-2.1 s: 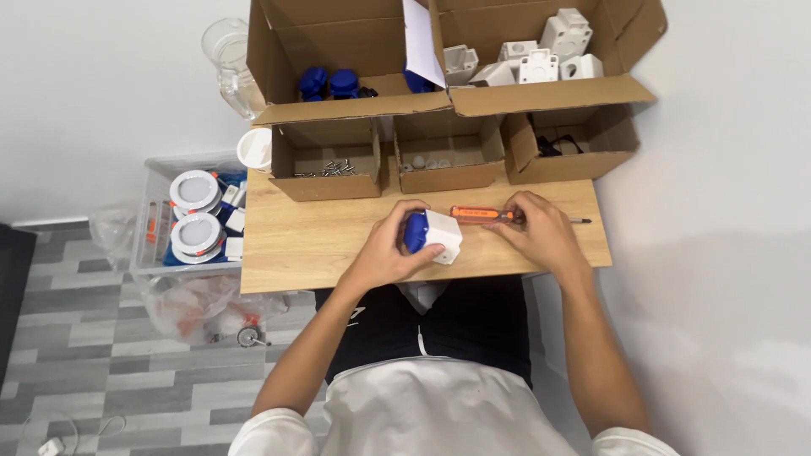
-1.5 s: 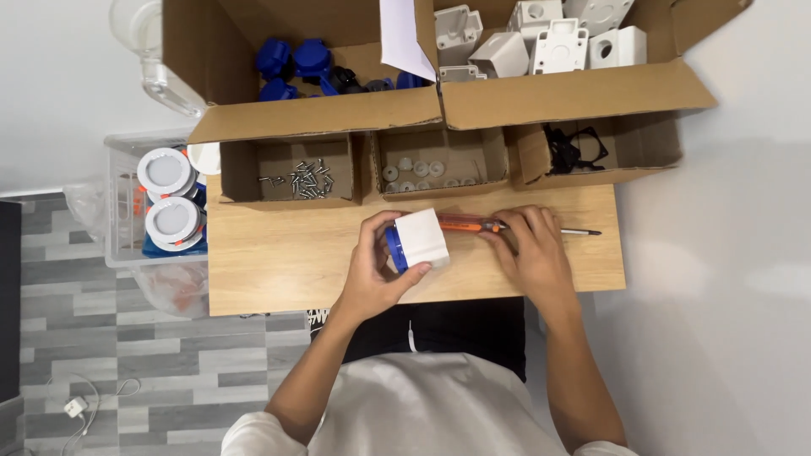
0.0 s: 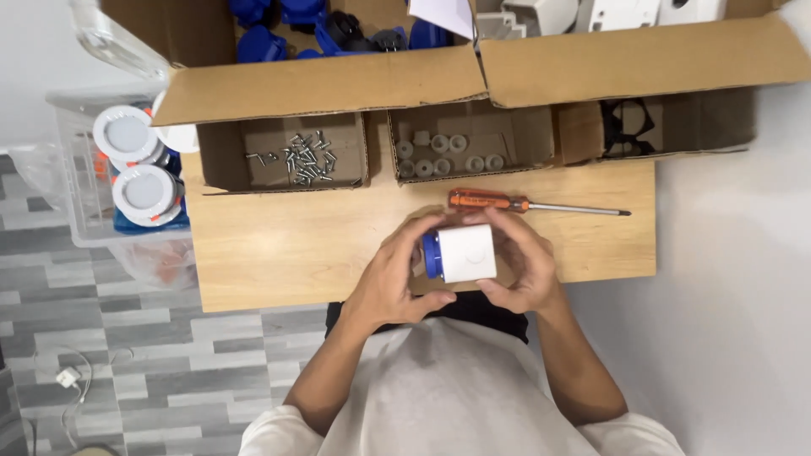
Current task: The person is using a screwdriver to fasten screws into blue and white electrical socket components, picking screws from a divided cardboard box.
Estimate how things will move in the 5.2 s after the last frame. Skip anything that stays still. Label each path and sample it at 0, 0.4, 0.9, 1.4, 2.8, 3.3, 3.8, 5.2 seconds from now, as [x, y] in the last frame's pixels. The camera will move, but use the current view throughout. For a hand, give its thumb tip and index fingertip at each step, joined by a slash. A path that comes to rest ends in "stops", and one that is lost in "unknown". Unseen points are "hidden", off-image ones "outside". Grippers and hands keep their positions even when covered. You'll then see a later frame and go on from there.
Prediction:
assembled blue and white socket: [460, 253] [446, 254] [448, 257] [448, 250] [449, 253] [451, 254] [459, 260] [372, 317]
left hand: [467, 300]/[445, 206] [450, 283]/[441, 226] [444, 288]/[426, 212] [454, 284]/[428, 224] [451, 287]/[430, 221] [433, 278]/[419, 216] [457, 294]/[432, 245] [393, 364]/[361, 262]
right hand: [474, 279]/[487, 207] [459, 289]/[467, 202] [451, 285]/[460, 237] [461, 276]/[472, 212] [474, 281]/[467, 205] [456, 281]/[473, 214] [457, 290]/[477, 221] [461, 265]/[476, 241]

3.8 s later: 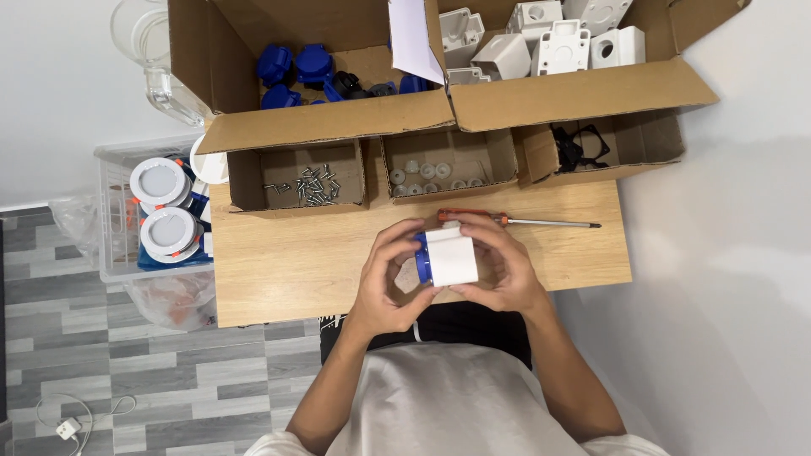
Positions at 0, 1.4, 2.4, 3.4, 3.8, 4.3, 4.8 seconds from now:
assembled blue and white socket: [445, 257] [369, 302] [215, 221] hidden hidden hidden hidden
blue socket cover with black core: [275, 63] [275, 63] [275, 63] [276, 68] [276, 70] [246, 23] [285, 248]
left hand: [444, 286]/[420, 243] [388, 343]/[359, 255] [188, 217]/[191, 223] [300, 63]/[295, 7] [290, 82]/[283, 61] [250, 38]/outside [300, 281]/[264, 244]
right hand: [446, 288]/[459, 224] [450, 268]/[457, 238] [429, 271]/[426, 245] [436, 277]/[433, 260] [436, 276]/[430, 262] [442, 272]/[440, 261] [579, 168]/[571, 148]

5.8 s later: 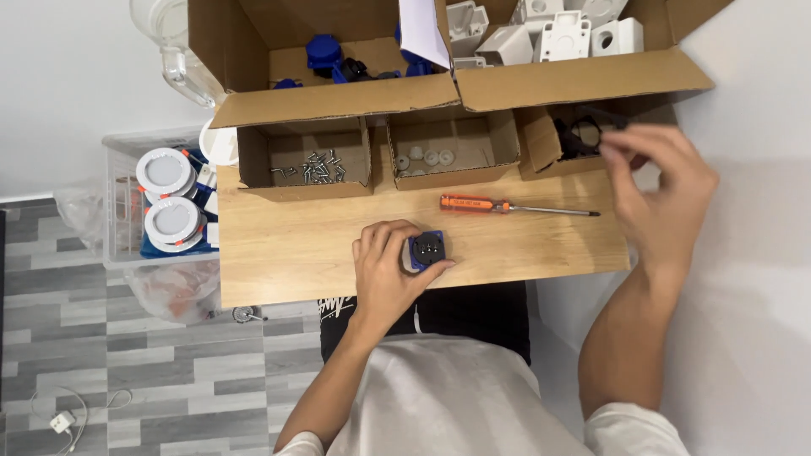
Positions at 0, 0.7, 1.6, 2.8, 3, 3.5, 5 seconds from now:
black rubber gasket: [613, 137] [432, 256] [429, 245] stops
left hand: [448, 264]/[421, 236] [420, 265]/[429, 265] [414, 249]/[422, 249] [418, 260]/[422, 263] [418, 262]/[421, 268] [436, 278]/[416, 257] [428, 272]/[410, 234]
right hand: [603, 145]/[605, 135] [453, 262]/[450, 246] [450, 255]/[442, 255] [447, 255]/[439, 254] [454, 255]/[444, 259] [453, 264]/[439, 257] [448, 255]/[441, 245]

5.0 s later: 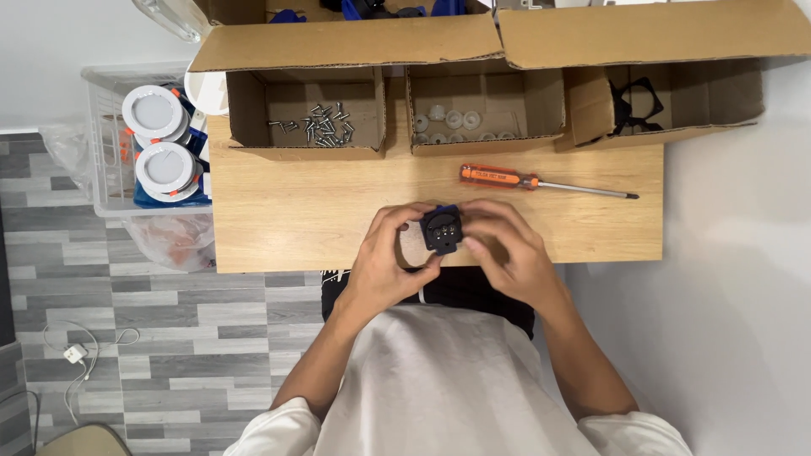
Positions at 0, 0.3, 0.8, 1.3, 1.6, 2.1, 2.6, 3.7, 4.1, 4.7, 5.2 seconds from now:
blue socket cover with black core: [441, 229] [443, 233] [445, 238] [446, 235] [448, 229] [447, 218] [457, 215] [435, 223] [432, 223] [402, 218] [372, 224]
black rubber gasket: [441, 231] [443, 234] [445, 241] [446, 238] [448, 232] [447, 222] [457, 217] [438, 224] [435, 222] [407, 217] [374, 224]
white socket housing: outside outside outside outside outside outside outside outside outside [502, 220] [446, 240]
left hand: [441, 253]/[425, 212] [438, 255]/[425, 216] [440, 258]/[432, 226] [432, 235]/[436, 223] [432, 220]/[433, 214] [426, 214]/[429, 204] [459, 254]/[438, 195] [445, 252]/[428, 192] [444, 253]/[425, 193] [422, 256]/[394, 193] [371, 255]/[353, 192]
right hand: [465, 238]/[458, 225] [466, 218]/[457, 208] [463, 225]/[459, 218] [465, 225]/[464, 213] [466, 219]/[463, 209] [465, 233]/[470, 218] [475, 226]/[481, 227] outside outside [500, 256]/[508, 186] [451, 263]/[447, 215]

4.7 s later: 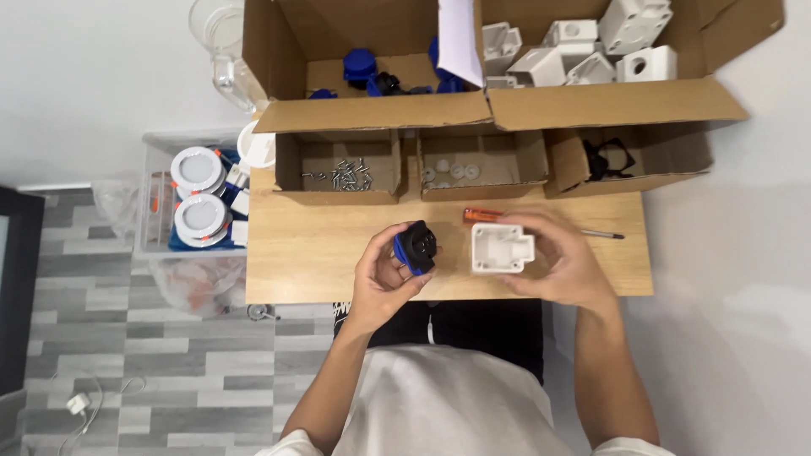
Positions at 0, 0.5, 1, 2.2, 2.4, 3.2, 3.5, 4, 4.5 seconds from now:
blue socket cover with black core: [414, 247] [388, 251] [415, 263] [452, 264] stops
black rubber gasket: [418, 246] [390, 251] [421, 263] hidden hidden hidden hidden hidden hidden
white socket housing: [501, 248] [453, 268] stops
left hand: [432, 281]/[408, 225] [387, 278]/[373, 225] [426, 291]/[400, 229] [458, 283]/[463, 249] [460, 284]/[464, 251] [459, 289]/[460, 263] [458, 293]/[464, 259] [460, 300]/[462, 262] [504, 163]/[509, 156]
right hand: [501, 280]/[504, 218] [458, 290]/[453, 245] [454, 289]/[452, 242] [460, 288]/[453, 240] [460, 289]/[453, 241] [456, 288]/[459, 235] [454, 285]/[458, 251] [450, 287]/[459, 249] [449, 288]/[472, 247]

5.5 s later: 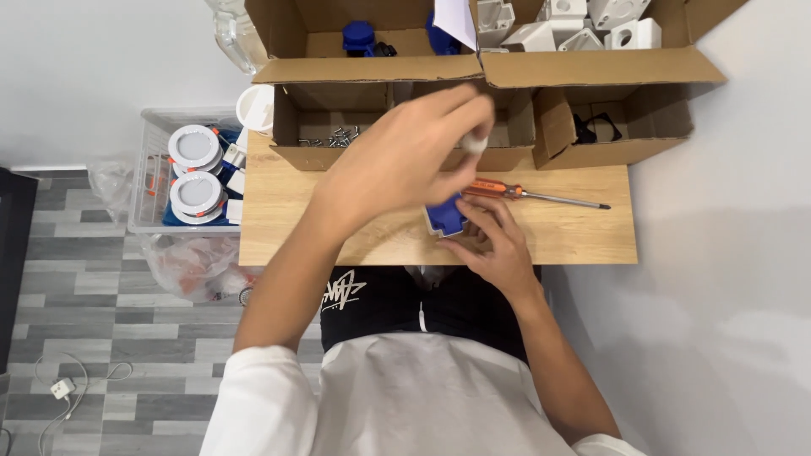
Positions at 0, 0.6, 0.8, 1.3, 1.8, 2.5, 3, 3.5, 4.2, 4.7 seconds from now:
orange-handled screwdriver: [527, 194] [527, 194] [527, 194] [527, 194] [527, 194] [527, 194] [527, 194] [527, 194] [528, 194] [556, 202]
small white plastic plug: [473, 143] [390, 246] [395, 240] [405, 224] [414, 225] stops
small cardboard box of screws: [329, 127] [329, 127] [329, 127] [329, 127] [329, 127] [329, 127] [329, 127] [329, 127] [329, 127] [331, 148]
left hand: [462, 154]/[464, 144] [398, 256]/[398, 239] [401, 248]/[397, 233] [409, 232]/[408, 216] [418, 231]/[419, 218] [420, 237]/[423, 230] [422, 230]/[422, 219] [418, 233]/[425, 230] [359, 189]/[360, 171] [310, 188]/[308, 187]
right hand: [441, 243]/[458, 204] [463, 250]/[464, 206] [443, 247]/[435, 203] [450, 243]/[450, 200] [444, 246]/[446, 202] [450, 250]/[455, 202] [449, 252]/[453, 205] [447, 252]/[446, 209] [483, 196]/[476, 176] [563, 210]/[653, 155]

